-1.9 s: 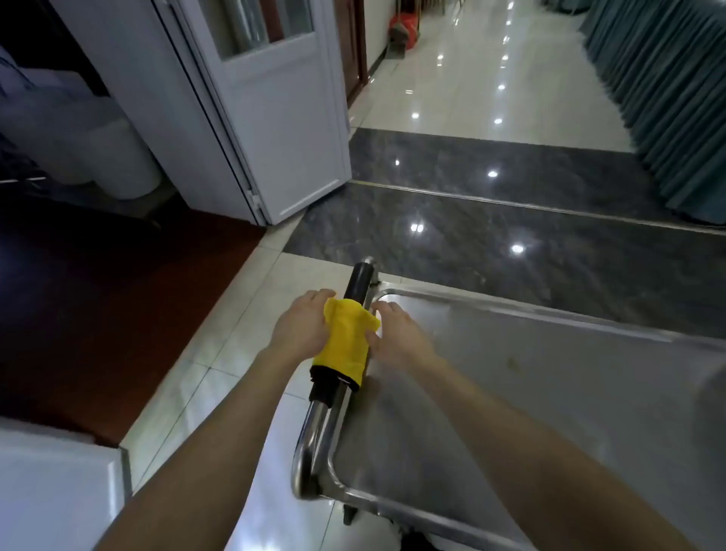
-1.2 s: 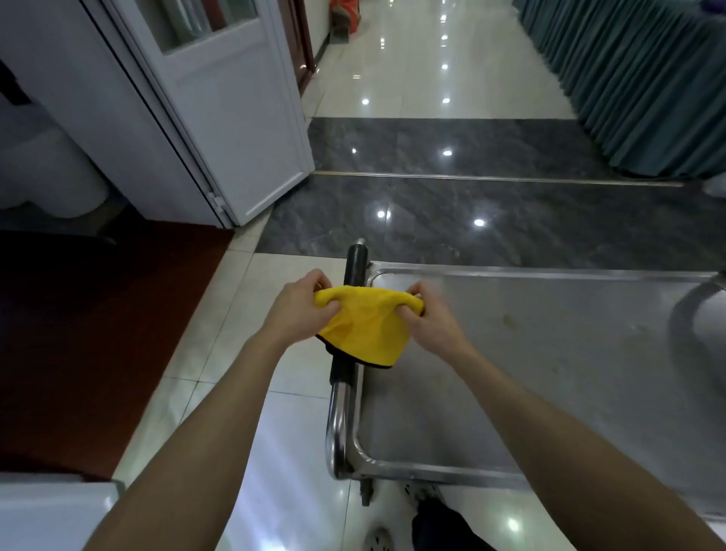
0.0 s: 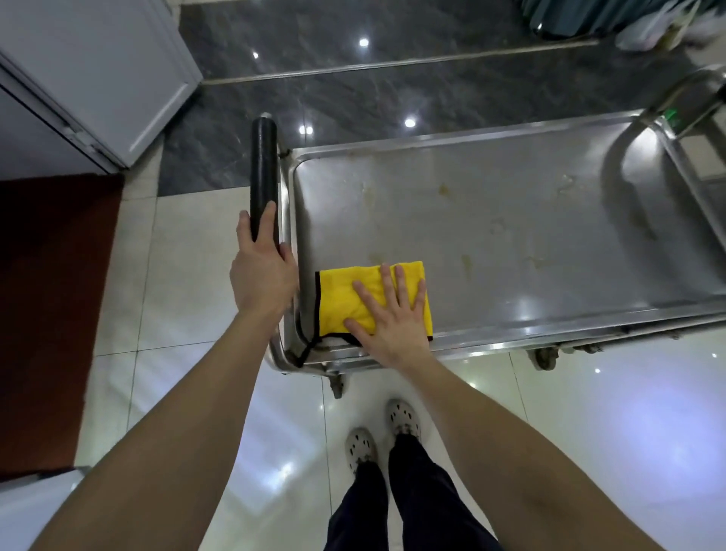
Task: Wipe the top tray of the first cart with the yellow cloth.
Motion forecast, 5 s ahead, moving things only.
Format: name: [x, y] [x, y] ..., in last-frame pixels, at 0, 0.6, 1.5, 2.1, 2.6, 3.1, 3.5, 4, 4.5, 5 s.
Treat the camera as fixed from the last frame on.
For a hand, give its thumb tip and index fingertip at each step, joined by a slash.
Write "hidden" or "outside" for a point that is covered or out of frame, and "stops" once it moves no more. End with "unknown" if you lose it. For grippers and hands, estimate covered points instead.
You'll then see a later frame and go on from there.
yellow cloth with black trim: [371, 301] [426, 236] [429, 157] [339, 279] [324, 145] [363, 287] [361, 151] [413, 284] [416, 146] [428, 213]
left hand: [281, 243]/[268, 203] [286, 229]/[274, 188] [286, 220]/[273, 178] [283, 210]/[271, 168] [282, 211]/[270, 168] [284, 210]/[272, 167] [282, 210]/[270, 168] [285, 209]/[273, 166] [281, 211]/[269, 165] [277, 211]/[266, 165]
right hand: [352, 319]/[362, 279] [400, 249]/[412, 214] [398, 163]/[416, 141] [319, 309]/[314, 273] [298, 159]/[301, 137] [374, 317]/[340, 293] [342, 165]/[350, 140] [411, 317]/[391, 284] [401, 162]/[399, 139] [437, 236]/[408, 218]

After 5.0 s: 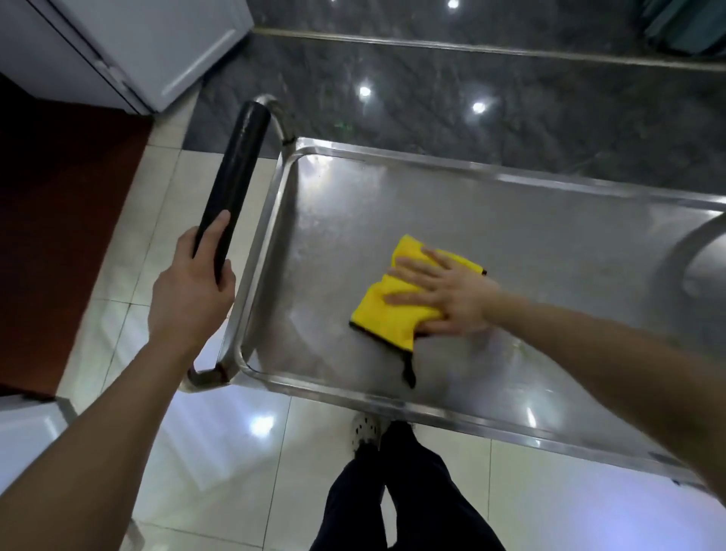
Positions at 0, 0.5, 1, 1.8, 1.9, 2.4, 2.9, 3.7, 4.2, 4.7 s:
yellow cloth with black trim: [413, 293] [419, 338] [470, 388] [530, 201] [514, 227] [562, 196] [537, 399] [639, 392] [602, 231] [668, 291]
left hand: [226, 264]/[219, 212] [226, 257]/[216, 205] [365, 328]/[378, 275] [425, 359]/[448, 269] [426, 358]/[444, 270] [424, 357]/[446, 266] [425, 361]/[449, 273] [548, 363]/[552, 270] [539, 358]/[545, 265] [547, 360]/[552, 265]
right hand: [415, 324]/[388, 292] [396, 365]/[400, 320] [452, 412]/[454, 368] [507, 221]/[507, 189] [487, 252]/[492, 217] [542, 218]/[540, 185] [515, 432]/[516, 382] [610, 417]/[604, 369] [569, 243]/[576, 211] [631, 304]/[640, 264]

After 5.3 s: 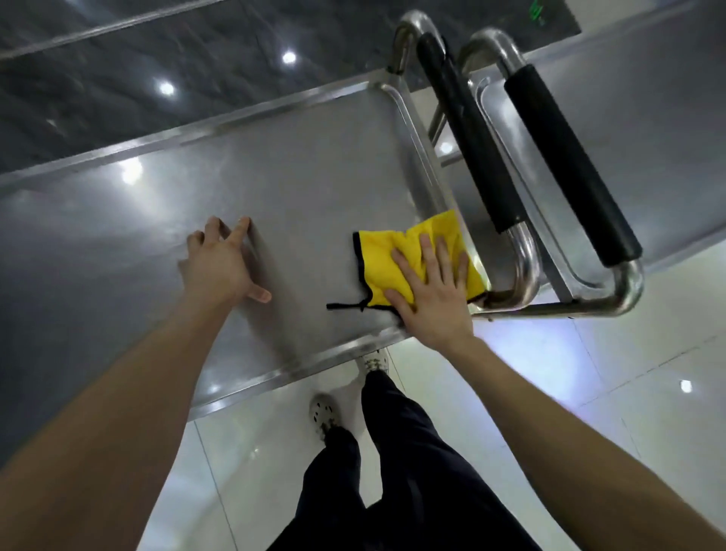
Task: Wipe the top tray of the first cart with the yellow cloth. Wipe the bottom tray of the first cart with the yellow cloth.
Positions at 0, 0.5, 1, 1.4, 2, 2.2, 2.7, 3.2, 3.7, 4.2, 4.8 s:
yellow cloth with black trim: [417, 265] [346, 211] [279, 179] [360, 300] [235, 209] [183, 167] [207, 375] [195, 406] [136, 532] outside [177, 441]
left hand: [279, 302]/[246, 214] [275, 303]/[245, 216] [272, 299]/[216, 214] [254, 303]/[212, 276] [146, 368]/[93, 314] [144, 362]/[91, 311] [104, 353]/[112, 329] [162, 417]/[147, 423] [78, 548]/[45, 534] outside [146, 458]/[140, 434]
right hand: [390, 290]/[400, 249] [332, 247]/[322, 206] [260, 214]/[257, 178] [330, 328]/[340, 285] [202, 236]/[210, 198] [143, 194]/[160, 158] [179, 414]/[178, 370] [227, 363]/[228, 349] [171, 473]/[183, 446] [178, 535]/[189, 506] [208, 427]/[201, 411]

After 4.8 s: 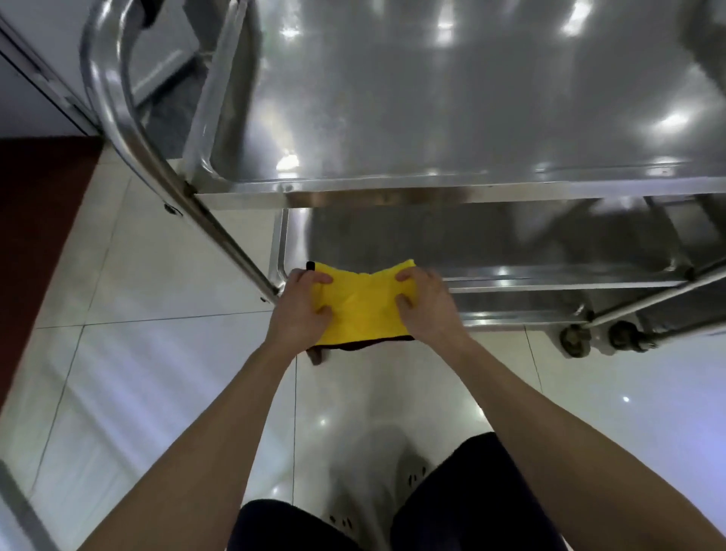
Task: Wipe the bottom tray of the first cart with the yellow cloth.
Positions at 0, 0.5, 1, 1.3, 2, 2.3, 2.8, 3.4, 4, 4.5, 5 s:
yellow cloth with black trim: [363, 304] [365, 265] [362, 247] [325, 219] [447, 240] [405, 216] [341, 247] [473, 217] [319, 246] [421, 244] [426, 242]
left hand: [324, 311]/[329, 281] [289, 280]/[263, 286] [257, 239]/[260, 265] [256, 240]/[255, 267] [256, 242]/[259, 263] [258, 240]/[258, 264] [257, 240]/[258, 263] [256, 240]/[254, 258] [256, 239]/[258, 263] [299, 281]/[285, 281] [383, 249]/[363, 231]
right hand: [404, 300]/[400, 280] [341, 275]/[348, 250] [330, 254]/[342, 224] [295, 232]/[307, 204] [417, 244]/[431, 217] [370, 223]/[391, 196] [319, 260]/[319, 235] [439, 215]/[462, 195] [300, 260]/[296, 235] [397, 251]/[401, 224] [411, 251]/[410, 226]

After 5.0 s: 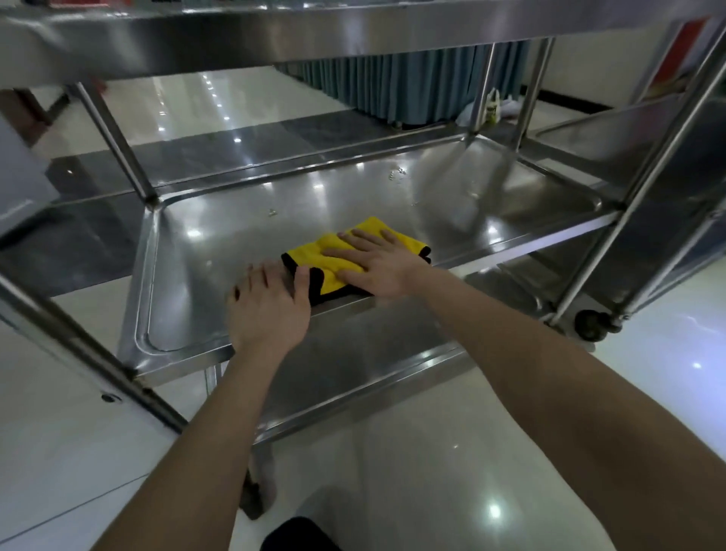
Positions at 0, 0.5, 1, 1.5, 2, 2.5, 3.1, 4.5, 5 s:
yellow cloth with black trim: [354, 257] [447, 229] [506, 212] [426, 208] [512, 211] [440, 200] [545, 209] [341, 211] [372, 247]
left hand: [299, 272]/[270, 269] [357, 242]/[327, 235] [399, 235]/[365, 237] [401, 237]/[372, 241] [388, 259]/[367, 260] [395, 230]/[368, 232] [383, 242]/[362, 248] [302, 249]/[285, 258] [299, 259]/[281, 264]
right hand: [339, 271]/[327, 246] [423, 237]/[414, 215] [507, 220]/[485, 204] [405, 220]/[399, 201] [503, 219]/[484, 203] [422, 209]/[412, 193] [535, 216]/[519, 199] [316, 224]/[307, 204] [351, 276]/[328, 248]

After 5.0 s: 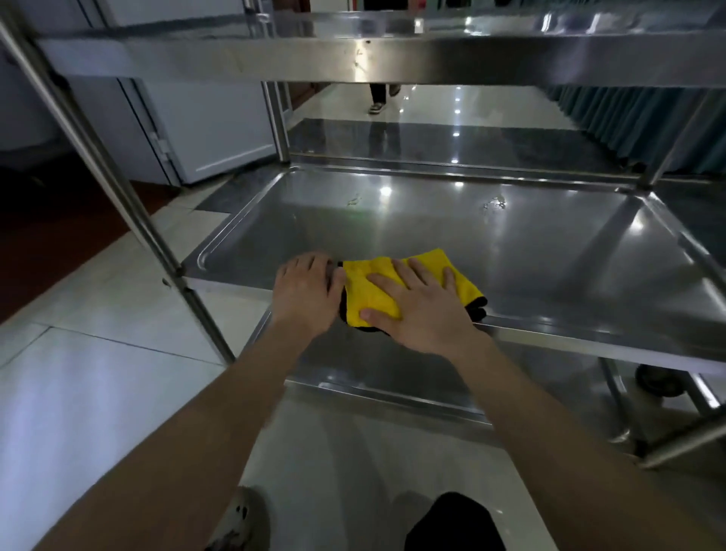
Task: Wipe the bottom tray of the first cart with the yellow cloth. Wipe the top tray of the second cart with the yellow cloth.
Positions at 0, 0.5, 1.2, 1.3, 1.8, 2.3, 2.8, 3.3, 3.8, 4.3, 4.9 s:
yellow cloth with black trim: [411, 291] [381, 302] [91, 215] [15, 153] outside outside outside outside outside outside outside
left hand: [333, 269]/[325, 265] [236, 357]/[239, 327] outside outside outside outside outside outside outside outside outside
right hand: [364, 309]/[371, 271] [363, 322]/[347, 289] [88, 245]/[76, 191] outside/[1, 129] outside outside outside outside outside outside outside

